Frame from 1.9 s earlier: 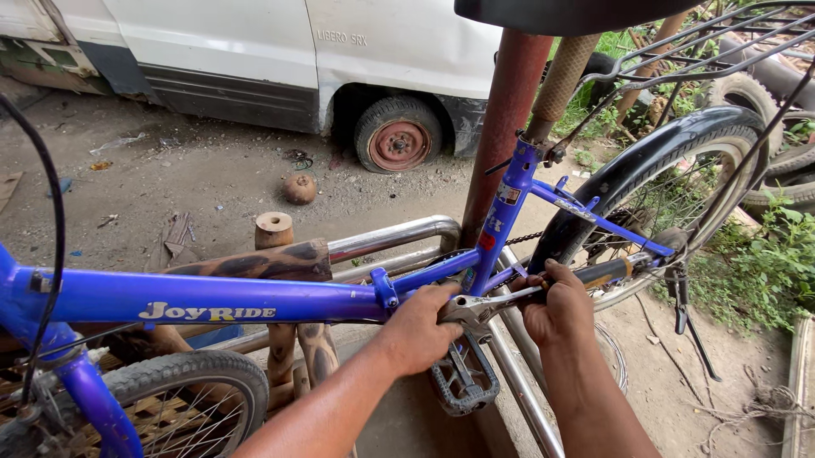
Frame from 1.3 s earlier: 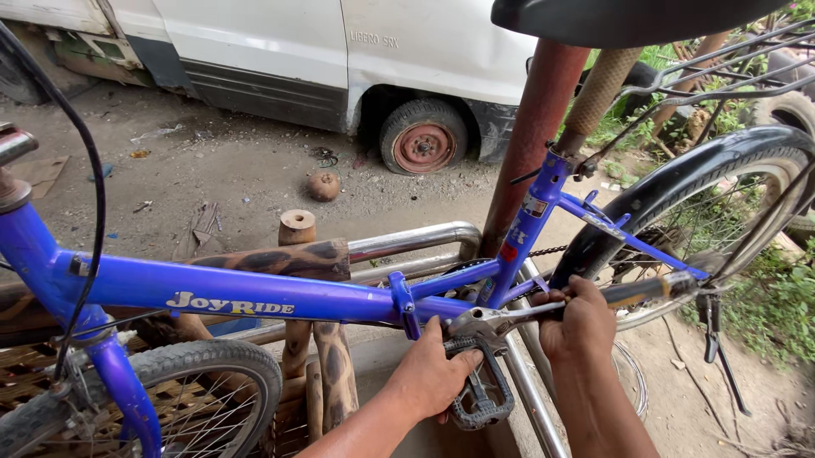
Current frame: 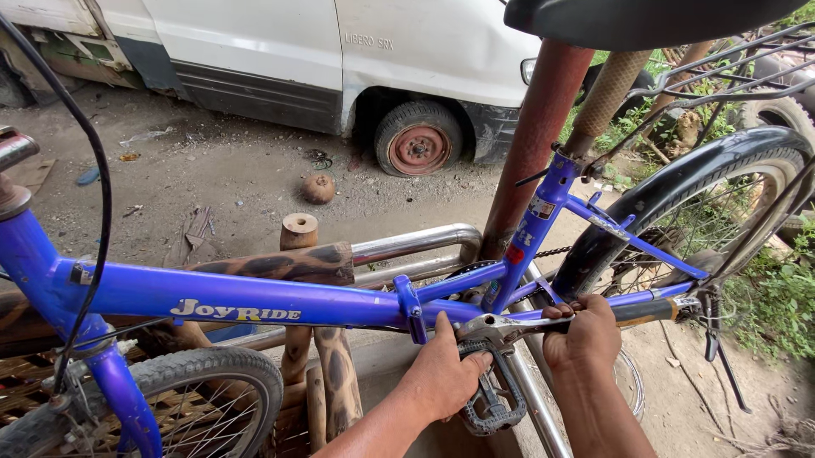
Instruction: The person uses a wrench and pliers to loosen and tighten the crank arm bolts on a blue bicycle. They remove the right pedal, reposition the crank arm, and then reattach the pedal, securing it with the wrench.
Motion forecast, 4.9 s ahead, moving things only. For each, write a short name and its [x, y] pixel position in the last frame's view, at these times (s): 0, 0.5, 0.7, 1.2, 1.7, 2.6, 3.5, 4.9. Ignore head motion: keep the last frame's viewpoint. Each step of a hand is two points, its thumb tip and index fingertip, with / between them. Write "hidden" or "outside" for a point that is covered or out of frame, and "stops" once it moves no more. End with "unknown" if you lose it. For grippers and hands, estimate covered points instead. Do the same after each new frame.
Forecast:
adjustable wrench with black and orange handle: [573, 319] [561, 266] [587, 305] [544, 307] [427, 378] [396, 365] outside outside
black bicycle pedal on crank arm: [490, 393] [482, 389] [484, 386] [484, 386] [481, 378] [476, 366] [476, 389] [476, 389]
left hand: [488, 356]/[434, 316] [475, 355]/[444, 332] [455, 349]/[422, 315] [455, 293]/[374, 245] [418, 423]/[414, 405] [360, 393]/[369, 368] outside outside
right hand: [582, 296]/[584, 302] [552, 245]/[567, 244] [614, 272]/[616, 275] [558, 274]/[543, 282] [416, 380]/[475, 330] [467, 408]/[513, 347] outside/[504, 423] outside

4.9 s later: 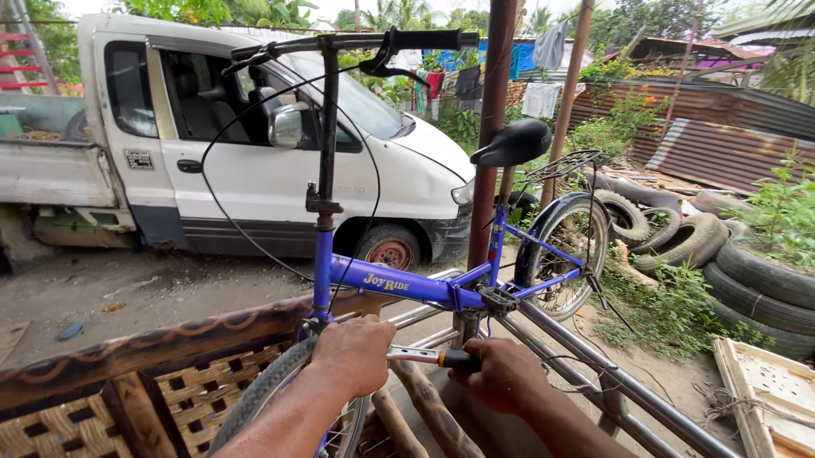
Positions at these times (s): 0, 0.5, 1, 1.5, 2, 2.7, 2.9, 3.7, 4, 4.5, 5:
adjustable wrench with black and orange handle: [423, 355] [406, 436] outside outside outside outside outside stops
left hand: [374, 363]/[381, 349] [358, 448]/[365, 434] outside outside outside outside outside outside/[147, 409] outside outside outside
right hand: [453, 378]/[463, 366] [447, 455]/[448, 436] outside outside outside outside outside outside/[324, 437] outside outside outside

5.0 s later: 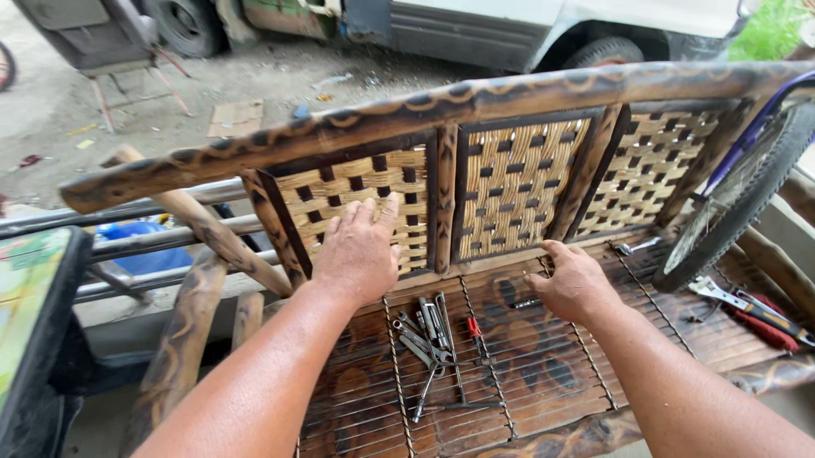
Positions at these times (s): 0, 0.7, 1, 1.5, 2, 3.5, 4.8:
left hand: [395, 248]/[389, 193] [373, 271]/[357, 182] [334, 291]/[318, 208] [215, 378]/[192, 301] outside/[82, 402] outside outside
right hand: [530, 279]/[550, 241] [542, 268]/[572, 218] [505, 296]/[535, 243] [346, 368]/[372, 310] outside/[229, 390] outside/[185, 405] outside

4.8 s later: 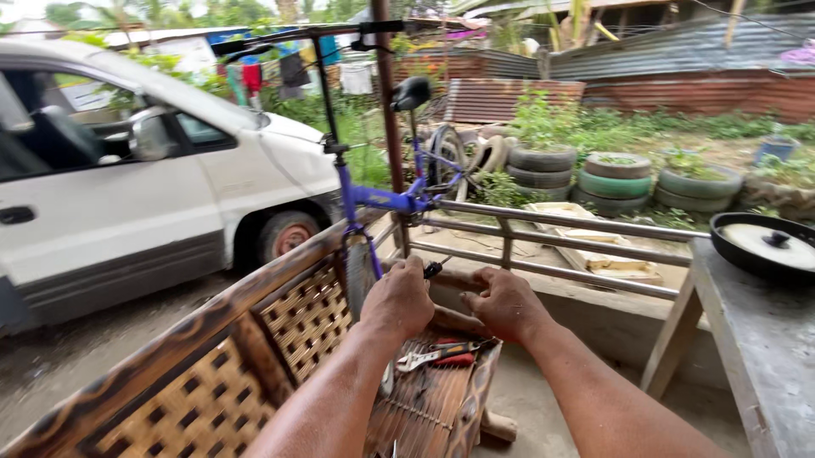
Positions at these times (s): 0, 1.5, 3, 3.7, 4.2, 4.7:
small black-handled screwdriver: [433, 268] [510, 133] [460, 162] [464, 169] stops
left hand: [425, 287]/[415, 274] [492, 176]/[485, 170] [430, 199]/[421, 185] stops
right hand: [464, 300]/[473, 282] [488, 167]/[483, 173] [429, 205]/[427, 212] stops

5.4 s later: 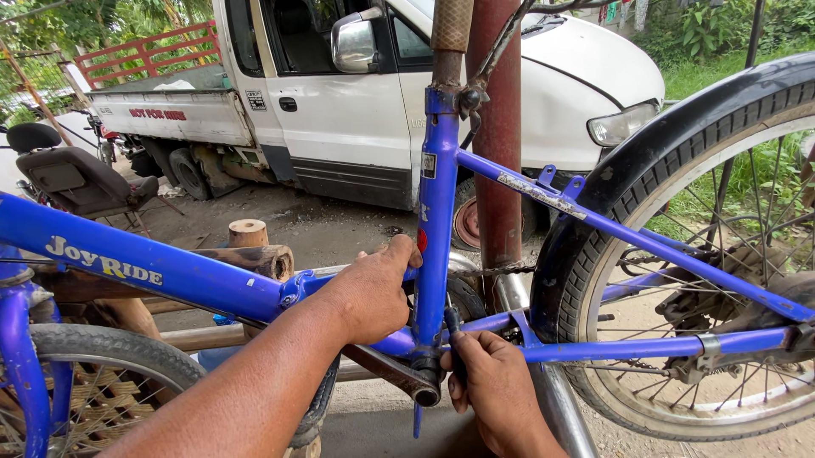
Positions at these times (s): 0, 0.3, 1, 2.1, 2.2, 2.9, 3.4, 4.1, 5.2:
left hand: [397, 299]/[413, 263] [397, 302]/[411, 265] [403, 308]/[409, 258] [409, 304]/[402, 248] [411, 303]/[399, 249] [407, 308]/[400, 248] [407, 307]/[399, 248] [406, 309]/[399, 251] [415, 308]/[407, 253]
right hand: [460, 331]/[450, 350] [467, 329]/[455, 343] [469, 328]/[456, 341] [468, 330]/[452, 344] [473, 328]/[454, 340] [468, 331]/[448, 342] [472, 334]/[450, 340] [466, 323]/[442, 334] [463, 326]/[443, 334]

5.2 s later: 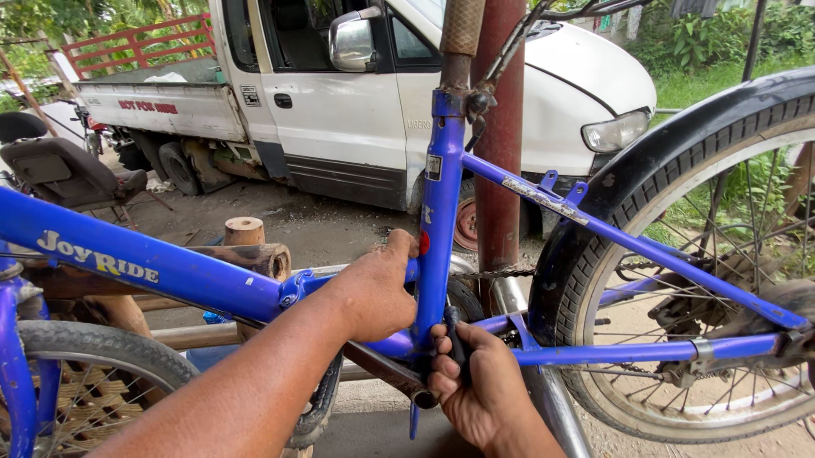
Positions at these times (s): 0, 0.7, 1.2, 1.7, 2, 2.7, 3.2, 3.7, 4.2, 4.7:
small black-handled screwdriver: [453, 331] [454, 329] [449, 327] [444, 323] [448, 314] [447, 316] [449, 317] [445, 326] [455, 318] [454, 321]
left hand: [418, 302]/[409, 247] [400, 290]/[411, 260] [395, 294]/[402, 287] [390, 287]/[402, 280] [387, 285]/[390, 285] [389, 290]/[401, 281] [389, 298]/[407, 279] [390, 302]/[398, 292] [391, 296]/[394, 281] [386, 299]/[393, 276]
right hand: [463, 321]/[443, 328] [466, 333]/[450, 339] [465, 328]/[442, 343] [459, 324]/[444, 339] [456, 315]/[448, 335] [449, 318]/[457, 334] [448, 330]/[458, 325] [448, 325]/[451, 344] [468, 318]/[445, 338] [464, 315]/[446, 327]

